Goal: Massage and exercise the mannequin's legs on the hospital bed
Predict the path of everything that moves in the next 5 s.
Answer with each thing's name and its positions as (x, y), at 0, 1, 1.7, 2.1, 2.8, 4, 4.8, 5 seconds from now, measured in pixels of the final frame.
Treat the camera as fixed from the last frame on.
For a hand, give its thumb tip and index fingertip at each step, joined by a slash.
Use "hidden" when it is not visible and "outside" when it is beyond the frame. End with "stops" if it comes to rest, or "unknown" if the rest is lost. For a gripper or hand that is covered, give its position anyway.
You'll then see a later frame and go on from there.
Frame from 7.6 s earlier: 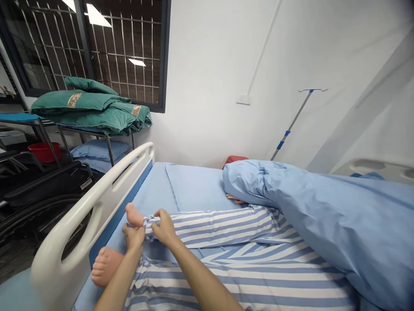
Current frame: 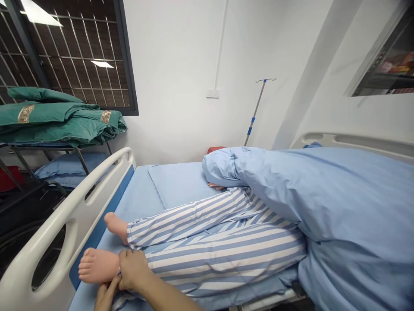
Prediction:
mannequin's right leg in striped pajamas: (193, 218) (195, 217) (195, 217) (193, 206) (202, 185) (199, 204) (210, 175) (213, 172)
right hand: (119, 285)/(122, 259) (205, 231)/(207, 232) (208, 231)/(208, 231) (207, 231)/(200, 225) (210, 201)/(208, 198) (210, 221)/(209, 218) (217, 197)/(219, 187) (218, 196)/(220, 186)

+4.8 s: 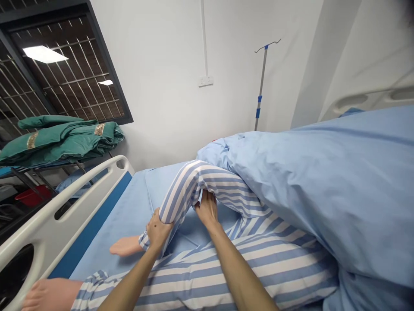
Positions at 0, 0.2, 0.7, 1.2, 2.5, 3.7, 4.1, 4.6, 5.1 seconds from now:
mannequin's right leg in striped pajamas: (194, 175) (197, 171) (190, 183) (184, 208) (192, 181) (182, 207) (184, 210) (184, 215) (183, 215)
left hand: (169, 220)/(160, 207) (174, 218)/(163, 205) (147, 222)/(144, 205) (123, 227)/(132, 209) (146, 216)/(144, 200) (126, 225)/(132, 213) (131, 233)/(133, 221) (130, 235)/(134, 220) (132, 237)/(135, 220)
right hand: (199, 201)/(202, 188) (201, 201)/(204, 187) (199, 207)/(200, 197) (195, 228)/(197, 221) (201, 205)/(203, 195) (196, 225)/(197, 218) (195, 229)/(198, 221) (197, 236)/(199, 229) (186, 220)/(185, 219)

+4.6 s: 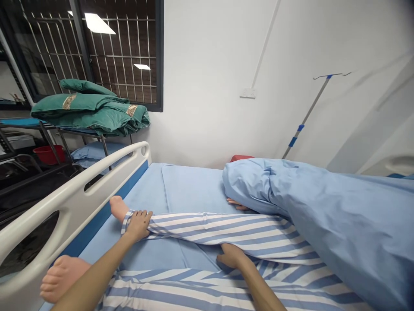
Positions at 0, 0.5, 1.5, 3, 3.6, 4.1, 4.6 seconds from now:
mannequin's right leg in striped pajamas: (208, 228) (210, 228) (216, 221) (211, 228) stops
left hand: (147, 228)/(152, 214) (147, 231)/(152, 214) (145, 208)/(151, 200) (140, 223)/(147, 212) (133, 237)/(136, 236) unknown
right hand: (220, 257)/(220, 248) (215, 236)/(213, 233) (216, 236)/(214, 234) (216, 250)/(211, 243) (216, 249)/(212, 245) (216, 251)/(212, 245) (217, 252)/(213, 249)

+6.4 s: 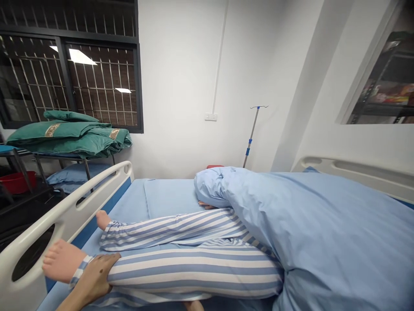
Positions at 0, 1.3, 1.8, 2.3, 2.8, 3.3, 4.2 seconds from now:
mannequin's left leg in striped pajamas: (191, 271) hidden (189, 270) (194, 269) (207, 239) (205, 244) (194, 262)

